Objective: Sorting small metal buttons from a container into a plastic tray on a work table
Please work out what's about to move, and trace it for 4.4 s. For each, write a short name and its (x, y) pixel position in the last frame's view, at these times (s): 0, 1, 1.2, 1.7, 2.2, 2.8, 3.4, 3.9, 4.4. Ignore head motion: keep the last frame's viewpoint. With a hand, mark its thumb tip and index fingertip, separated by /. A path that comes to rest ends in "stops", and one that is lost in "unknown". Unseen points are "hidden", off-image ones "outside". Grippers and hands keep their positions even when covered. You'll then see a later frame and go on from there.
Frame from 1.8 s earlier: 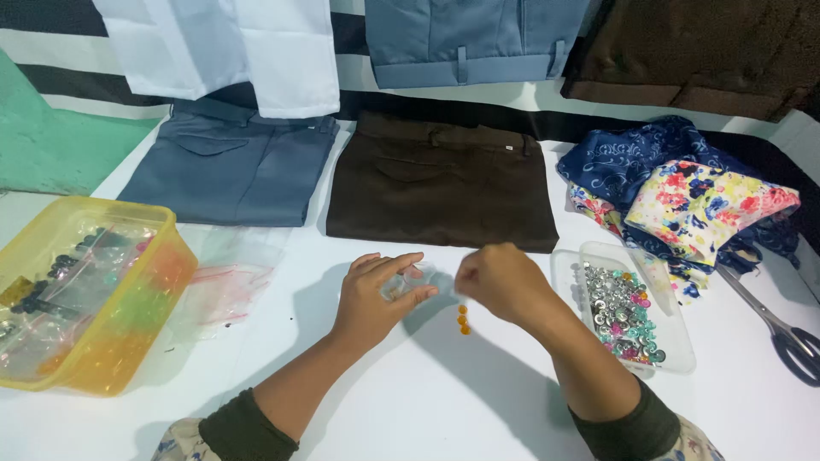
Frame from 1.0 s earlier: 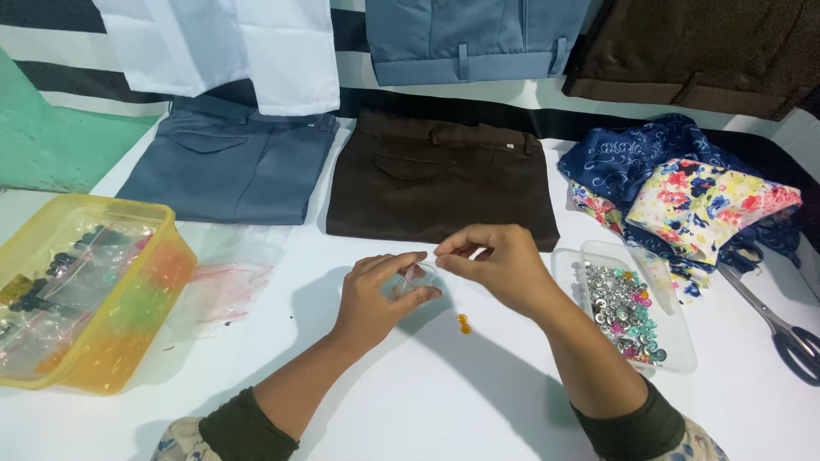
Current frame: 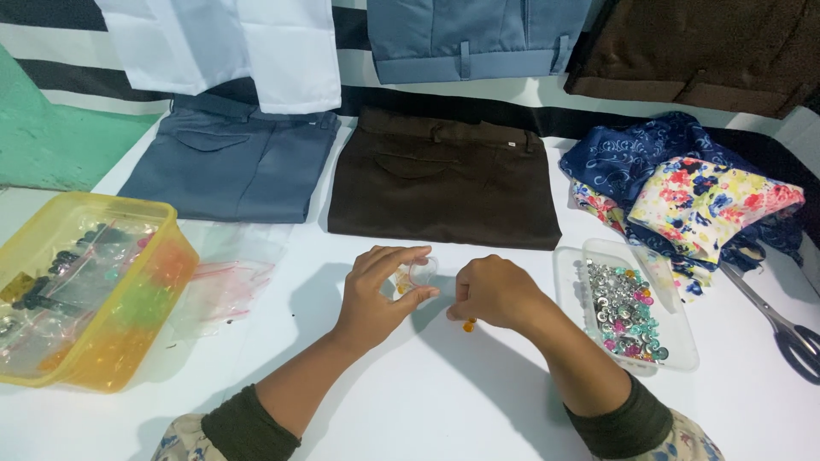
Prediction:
small clear zip bag: (413, 278) (415, 277) (414, 273) (419, 278) (421, 274) (426, 264) (277, 280) (19, 311) (19, 322)
left hand: (435, 287)/(429, 247) (433, 282)/(426, 250) (432, 283)/(423, 247) (437, 288)/(427, 246) (438, 292)/(425, 239) (433, 276)/(430, 271) (280, 293)/(271, 266) outside (0, 349)/outside
right hand: (464, 312)/(463, 310) (466, 294)/(459, 283) (479, 332)/(470, 317) (445, 280)/(439, 271) (432, 274)/(423, 266) (444, 248)/(440, 236) (280, 296)/(276, 238) (27, 318)/(37, 310) (57, 344)/(33, 295)

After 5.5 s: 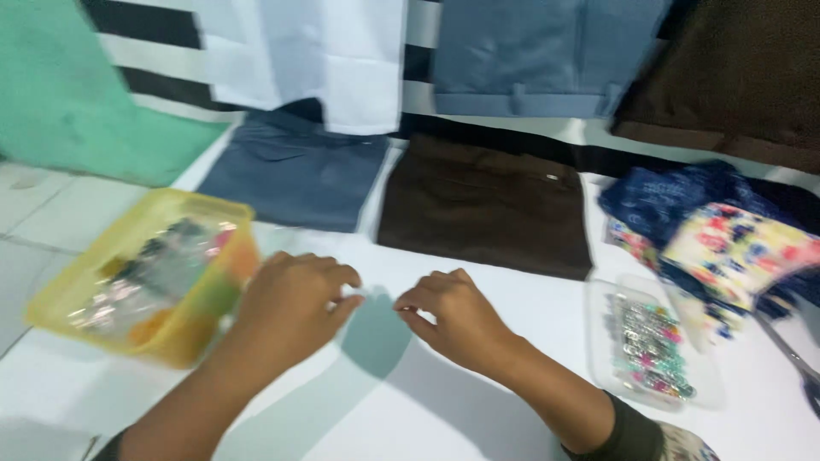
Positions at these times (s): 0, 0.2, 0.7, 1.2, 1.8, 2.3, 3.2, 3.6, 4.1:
left hand: (353, 298)/(357, 289) (472, 321)/(476, 315) (632, 346)/(632, 345) (639, 336)/(642, 327) (636, 338)/(642, 337) (643, 342)/(647, 340) (657, 330)/(665, 320) (652, 333)/(661, 324) (658, 336)/(662, 324)
right hand: (402, 313)/(398, 310) (527, 314)/(518, 305) (680, 330)/(669, 316) (682, 330)/(675, 323) (677, 367)/(674, 356) (673, 362)/(668, 352) (670, 329)/(667, 327) (692, 350)/(685, 347) (683, 345)/(684, 342)

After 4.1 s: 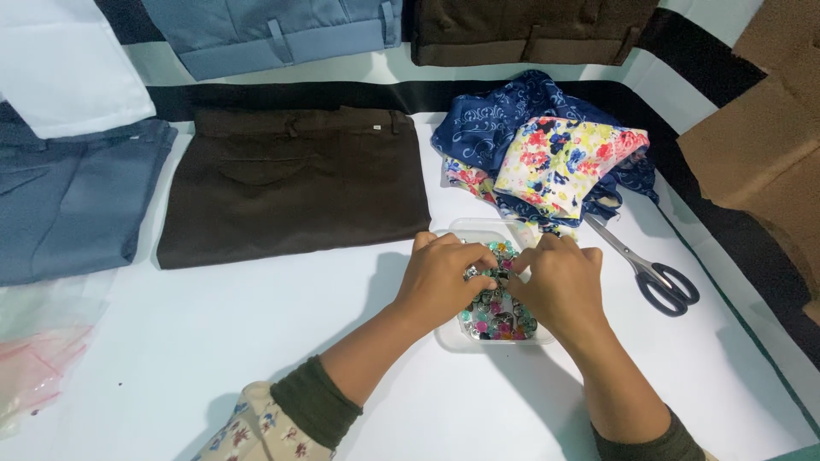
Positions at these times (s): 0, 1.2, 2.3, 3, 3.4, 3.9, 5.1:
teal button: hidden hidden hidden hidden (341, 296) (321, 303) (317, 306)
teal button: hidden hidden hidden (478, 296) (425, 304) (341, 300) (343, 305)
left hand: (490, 282)/(489, 269) (318, 303)/(326, 274) (462, 309)/(466, 308) (466, 301)/(460, 300) (337, 300)/(335, 295) (311, 311)/(315, 303) (484, 270)/(488, 265)
right hand: (518, 280)/(519, 276) (355, 300)/(359, 287) (491, 315)/(480, 296) (480, 309)/(482, 291) (428, 304)/(424, 306) (347, 301)/(351, 310) (520, 239)/(507, 242)

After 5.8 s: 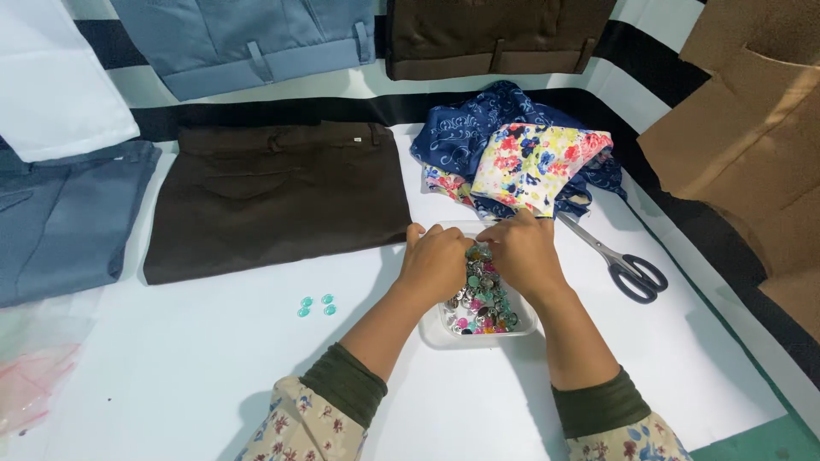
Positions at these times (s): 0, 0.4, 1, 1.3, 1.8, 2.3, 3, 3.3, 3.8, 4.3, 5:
left hand: (460, 260)/(469, 251) (453, 259)/(461, 254) (454, 254)/(460, 256) (464, 249)/(468, 248) (327, 290)/(329, 285) (289, 325)/(288, 307) (287, 331)/(288, 304) (286, 341)/(284, 311) (294, 338)/(295, 317) (354, 306)/(359, 288) (478, 295)/(482, 288)
right hand: (494, 245)/(484, 242) (482, 250)/(474, 248) (481, 255)/(476, 250) (478, 253)/(477, 244) (428, 247)/(426, 251) (337, 319)/(334, 323) (305, 336)/(304, 336) (333, 326)/(330, 321) (323, 323)/(319, 315) (368, 298)/(361, 286) (506, 290)/(503, 286)

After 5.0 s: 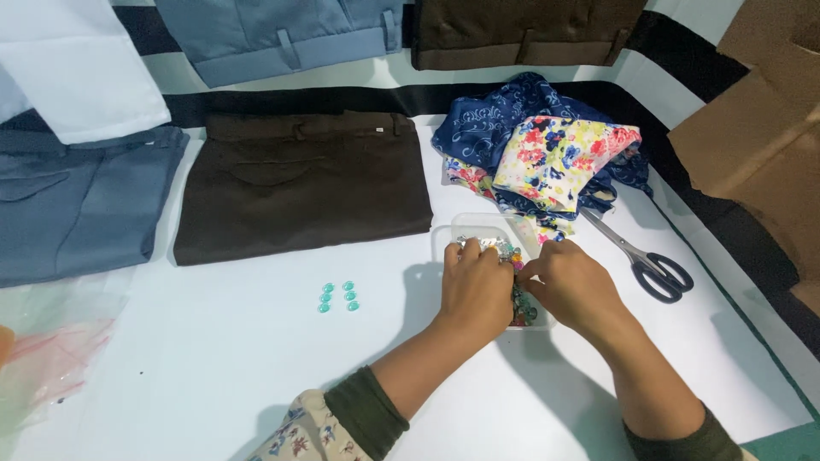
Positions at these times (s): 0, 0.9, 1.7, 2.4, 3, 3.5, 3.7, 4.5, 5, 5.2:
small clear zip bag: hidden hidden hidden hidden hidden hidden hidden (85, 349) (75, 362) (55, 357)
left hand: (499, 290)/(503, 283) (498, 287)/(505, 288) (495, 273)/(505, 268) (389, 291)/(396, 275) (324, 332)/(318, 327) (320, 329)/(320, 325) (280, 311)/(275, 298) (72, 366)/(50, 337) (49, 373)/(57, 356) (20, 371)/(11, 346)
right hand: (527, 287)/(524, 282) (524, 285)/(522, 279) (519, 281)/(517, 267) (485, 256)/(484, 256) (362, 321)/(360, 323) (358, 310)/(360, 317) (350, 307)/(348, 311) (120, 363)/(110, 350) (96, 356)/(95, 354) (88, 355)/(73, 349)

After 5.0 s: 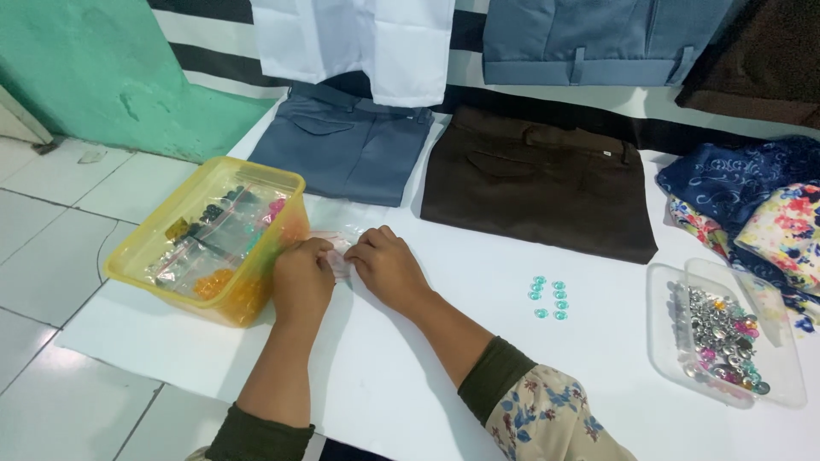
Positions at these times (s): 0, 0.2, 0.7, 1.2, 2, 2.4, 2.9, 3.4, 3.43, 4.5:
small clear zip bag: (337, 259) (341, 249) (392, 248) (502, 238) (502, 246) (515, 259) (506, 263) (507, 258) stops
left hand: (319, 260)/(328, 249) (324, 249)/(330, 230) (383, 246)/(380, 217) (507, 229)/(506, 222) (494, 243)/(487, 252) (522, 274)/(518, 249) (521, 283)/(525, 246) (523, 275)/(514, 229) stops
right hand: (355, 259)/(353, 258) (358, 256)/(351, 248) (402, 246)/(401, 239) (507, 238)/(511, 236) (512, 246)/(509, 245) (518, 259)/(516, 242) (520, 273)/(518, 258) (547, 275)/(538, 269) stops

